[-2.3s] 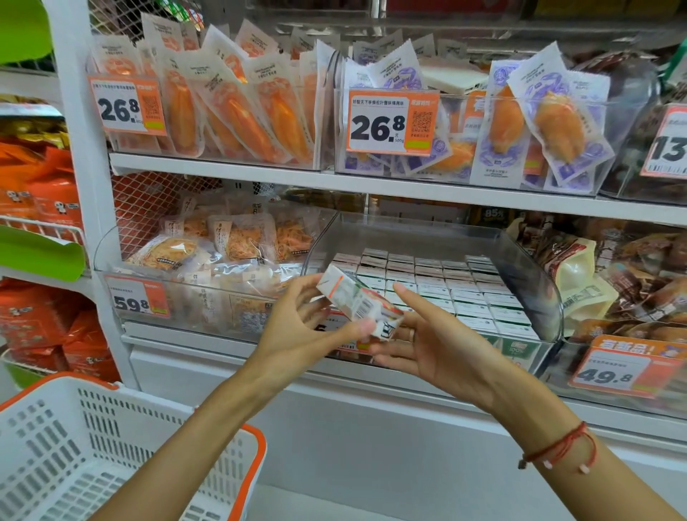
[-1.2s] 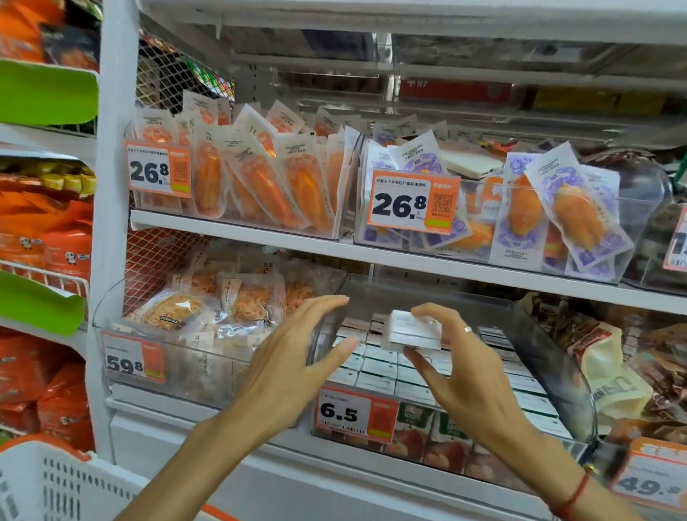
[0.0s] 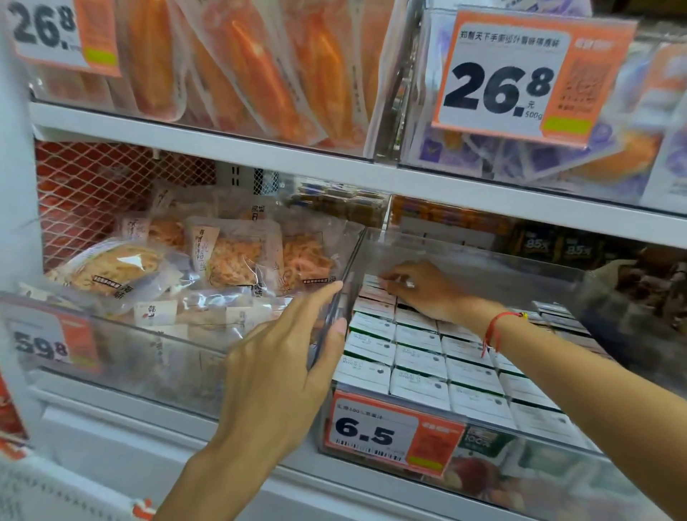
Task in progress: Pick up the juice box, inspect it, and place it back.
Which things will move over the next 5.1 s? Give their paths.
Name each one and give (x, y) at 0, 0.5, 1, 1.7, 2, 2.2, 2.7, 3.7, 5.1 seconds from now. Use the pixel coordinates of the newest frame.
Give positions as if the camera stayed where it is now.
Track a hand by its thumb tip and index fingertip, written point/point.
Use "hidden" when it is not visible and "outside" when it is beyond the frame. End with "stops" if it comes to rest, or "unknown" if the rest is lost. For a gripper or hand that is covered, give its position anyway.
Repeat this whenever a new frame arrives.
small apple juice box: (420, 390) (420, 390) (420, 390) (418, 382) (433, 359) (469, 344) (517, 515) (436, 442) (435, 476)
left hand: (338, 318)/(339, 288) (357, 329)/(344, 271) (383, 466)/(411, 371) (393, 407)/(385, 372) (391, 404)/(387, 365) (386, 398)/(386, 352) (505, 499)/(470, 429) (404, 419)/(423, 411) (433, 447)/(417, 407)
right hand: (381, 281)/(376, 276) (402, 316)/(390, 299) (421, 395)/(415, 368) (412, 392)/(418, 371) (429, 343)/(436, 329) (483, 312)/(483, 284) (525, 379)/(504, 367) (462, 465)/(434, 413) (431, 515)/(444, 426)

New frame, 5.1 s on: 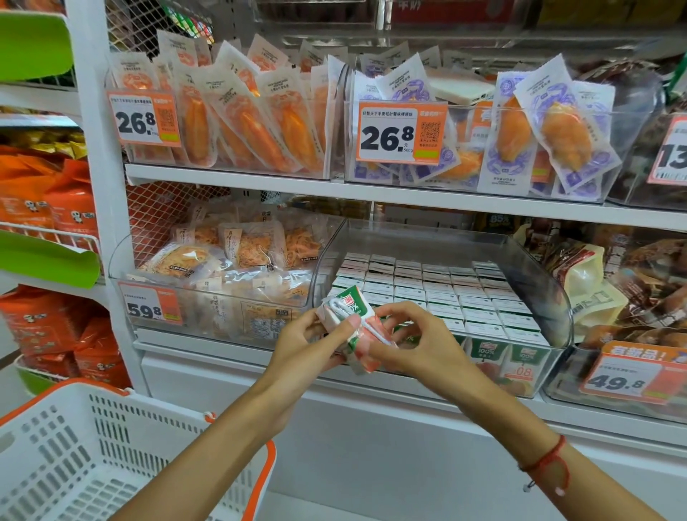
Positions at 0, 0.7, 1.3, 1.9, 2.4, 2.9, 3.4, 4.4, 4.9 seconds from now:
small apple juice box: (355, 329) (357, 329) (363, 315) (347, 326) (364, 332) (354, 320) (356, 310) (384, 290) (373, 306)
left hand: (357, 320)/(355, 309) (355, 315)/(343, 314) (379, 350)/(356, 292) (343, 310)/(342, 300) (351, 317)/(353, 330) (347, 310)/(339, 316) (333, 282)/(343, 303) (386, 295)/(408, 271) (379, 312)/(388, 301)
right hand: (355, 345)/(368, 316) (343, 363)/(368, 327) (378, 326)/(368, 291) (366, 369)/(353, 317) (380, 321)/(366, 318) (364, 334)/(356, 320) (376, 334)/(366, 304) (422, 320)/(429, 309) (422, 319)/(428, 309)

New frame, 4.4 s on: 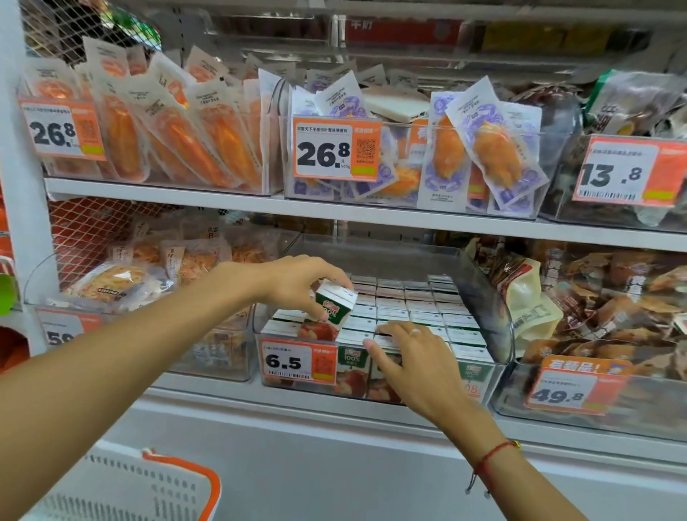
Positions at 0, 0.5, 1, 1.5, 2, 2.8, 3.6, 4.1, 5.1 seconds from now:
small apple juice box: (331, 308) (321, 325) (317, 334) (317, 334) (317, 334) hidden hidden hidden hidden
small apple juice box: hidden hidden (328, 319) (328, 319) (326, 318) (314, 308) (316, 378) (299, 351) (314, 371)
left hand: (330, 315)/(354, 288) (324, 333)/(336, 319) (324, 319)/(329, 319) (325, 326)/(326, 311) (328, 321)/(332, 309) (287, 262)/(282, 252) (304, 353)/(310, 349) (281, 330)/(294, 336) (312, 344)/(317, 349)
right hand: (368, 339)/(378, 327) (368, 338)/(377, 326) (367, 340)/(376, 327) (367, 339)/(374, 324) (366, 338)/(374, 325) (368, 308)/(342, 311) (328, 333)/(314, 359) (311, 365)/(300, 353) (323, 333)/(323, 361)

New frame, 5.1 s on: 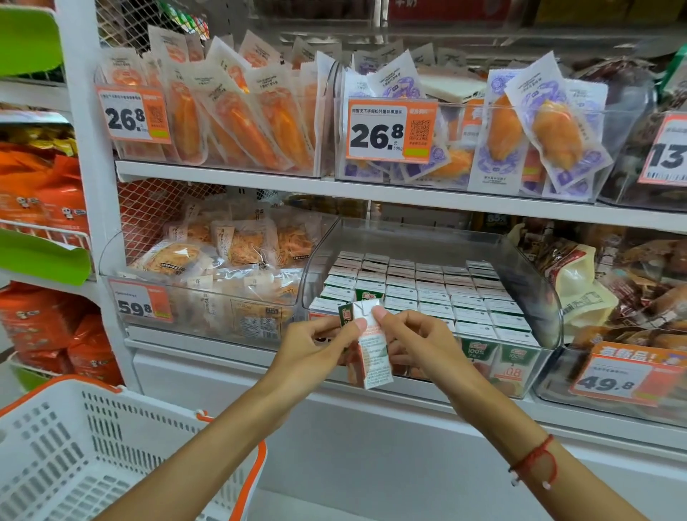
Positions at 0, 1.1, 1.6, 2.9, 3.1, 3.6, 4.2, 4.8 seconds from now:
small apple juice box: (367, 344) (347, 320) (355, 303) (359, 317) (360, 314) (332, 318) (369, 332) (360, 302)
left hand: (364, 320)/(368, 324) (336, 306)/(340, 309) (336, 302)/(347, 305) (363, 341)/(356, 285) (368, 340)/(357, 284) (327, 292)/(324, 285) (355, 316)/(364, 345) (362, 305)/(331, 275)
right hand: (376, 309)/(373, 336) (356, 321)/(358, 313) (360, 323)/(371, 292) (374, 322)/(373, 294) (375, 316)/(370, 287) (354, 349)/(339, 306) (377, 303)/(369, 320) (379, 308)/(362, 314)

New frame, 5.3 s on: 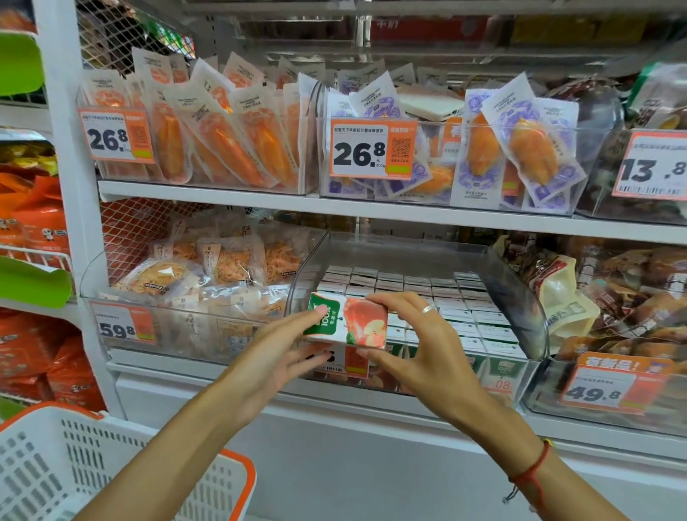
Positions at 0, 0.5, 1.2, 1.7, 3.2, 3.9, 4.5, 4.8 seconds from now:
small apple juice box: (347, 320) (345, 285) (355, 305) (360, 317) (360, 317) hidden hidden hidden
small apple juice box: (359, 304) (359, 304) (359, 304) (359, 304) (359, 295) (355, 357) (348, 368) (346, 363)
left hand: (328, 316)/(333, 313) (353, 280)/(361, 252) (362, 310)/(373, 285) (358, 310)/(371, 303) (292, 316)/(284, 291) (356, 344)/(356, 329) (341, 360)/(345, 354) (332, 350)/(341, 348)
right hand: (357, 351)/(364, 295) (395, 343)/(397, 319) (396, 343)/(398, 318) (396, 343)/(399, 316) (353, 297)/(360, 284) (359, 321)/(354, 312) (364, 336)/(352, 337) (362, 334)/(350, 331)

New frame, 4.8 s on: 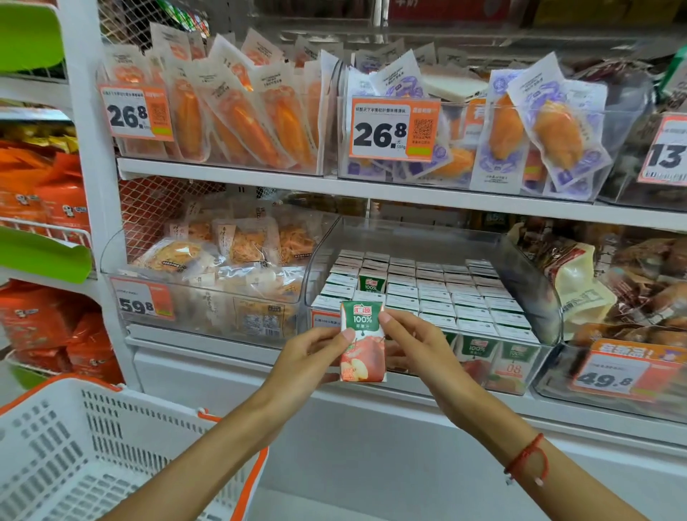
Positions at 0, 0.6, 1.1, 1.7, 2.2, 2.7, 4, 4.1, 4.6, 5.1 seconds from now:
small apple juice box: (363, 342) (351, 329) (357, 346) (356, 330) (346, 323) (354, 329) (357, 335) (357, 335) (367, 348) (363, 330)
left hand: (349, 329)/(357, 327) (349, 315)/(344, 320) (354, 325)/(358, 321) (346, 325)/(346, 319) (333, 318)/(341, 315) (341, 326)/(343, 309) (346, 328)/(339, 296) (346, 329)/(341, 301) (356, 332)/(354, 350) (363, 333)/(336, 305)
right hand: (378, 314)/(365, 311) (341, 361)/(357, 328) (364, 326)/(363, 331) (346, 359)/(368, 324) (367, 329)/(356, 322) (370, 342)/(361, 326) (366, 374)/(367, 289) (368, 369)/(364, 295) (378, 324)/(368, 338) (381, 325)/(365, 304)

